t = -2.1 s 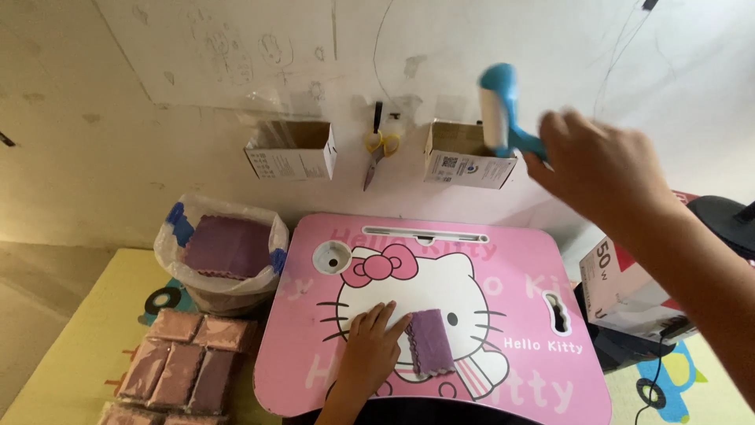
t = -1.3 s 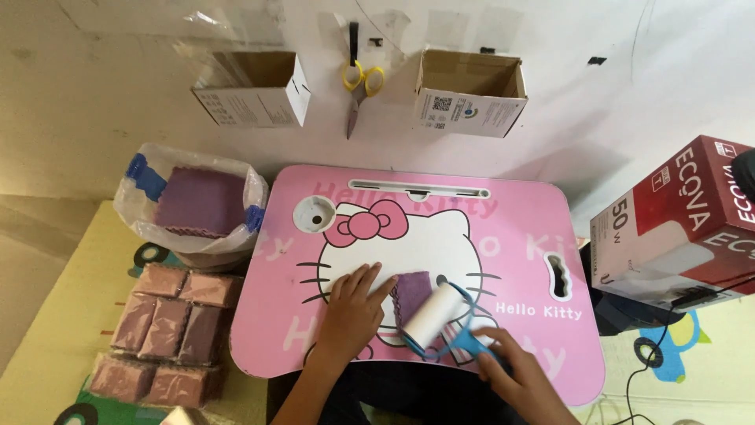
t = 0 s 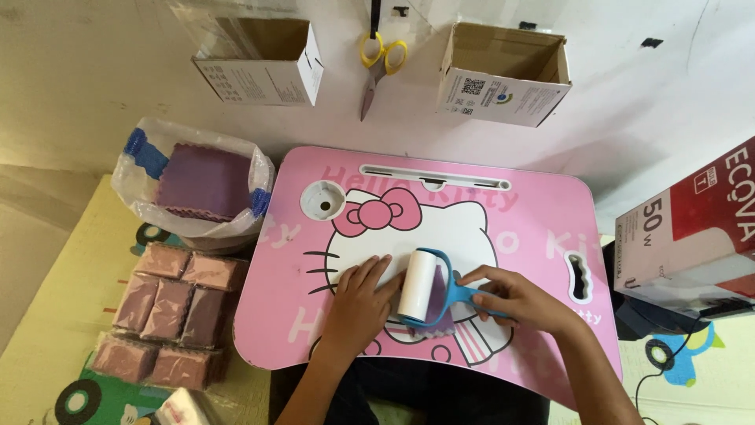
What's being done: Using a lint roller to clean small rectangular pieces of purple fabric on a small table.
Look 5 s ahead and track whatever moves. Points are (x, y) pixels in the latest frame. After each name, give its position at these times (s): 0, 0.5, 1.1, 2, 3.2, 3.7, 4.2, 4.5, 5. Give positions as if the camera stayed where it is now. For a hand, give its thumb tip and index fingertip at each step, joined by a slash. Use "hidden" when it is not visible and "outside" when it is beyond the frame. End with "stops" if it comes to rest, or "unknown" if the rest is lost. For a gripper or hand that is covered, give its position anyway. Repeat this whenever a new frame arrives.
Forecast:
blue lint roller with white roll: (423, 287) (440, 294) (449, 297) (462, 335) (444, 307) (447, 307) (419, 294) (454, 320) (450, 272)
right hand: (476, 298)/(458, 288) (492, 307)/(475, 297) (501, 311)/(483, 300) (495, 403)/(494, 368) (498, 339)/(479, 327) (505, 330)/(483, 322) (471, 316)/(450, 308) (502, 366)/(483, 347) (468, 329)/(461, 301)

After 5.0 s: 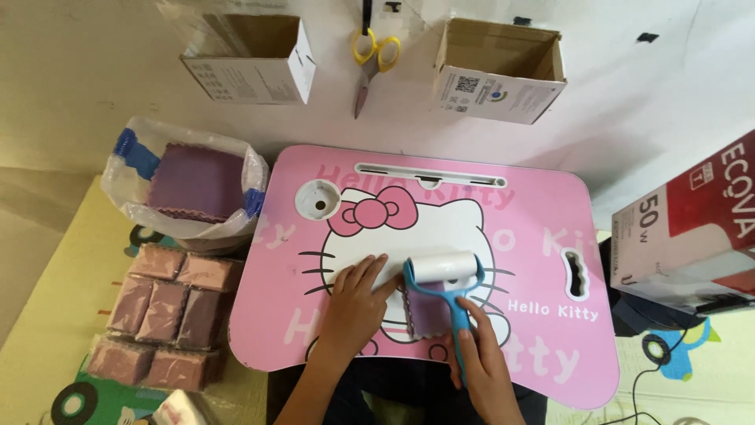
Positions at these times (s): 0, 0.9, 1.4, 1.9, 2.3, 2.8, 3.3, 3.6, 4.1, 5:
blue lint roller with white roll: (446, 270) (415, 291) (456, 314) (419, 297) (447, 313) (432, 308) (451, 298) (446, 268) (476, 274) (526, 282)
small folded purple fabric piece: (428, 306) (428, 306) (428, 306) (428, 306) (428, 306) (428, 306) (428, 306) (428, 306) (428, 306) (447, 291)
left hand: (378, 293)/(403, 274) (375, 299)/(398, 277) (375, 297)/(403, 275) (377, 298)/(400, 276) (374, 296)/(404, 275) (375, 298)/(402, 275) (377, 295)/(405, 275) (378, 296)/(404, 277) (380, 292)/(402, 265) (427, 278)/(441, 268)
right hand: (464, 328)/(457, 300) (469, 317)/(446, 306) (514, 342)/(492, 332) (473, 325)/(451, 316) (502, 344)/(479, 335) (484, 349)/(464, 333) (470, 359)/(460, 332) (461, 326)/(454, 296) unknown

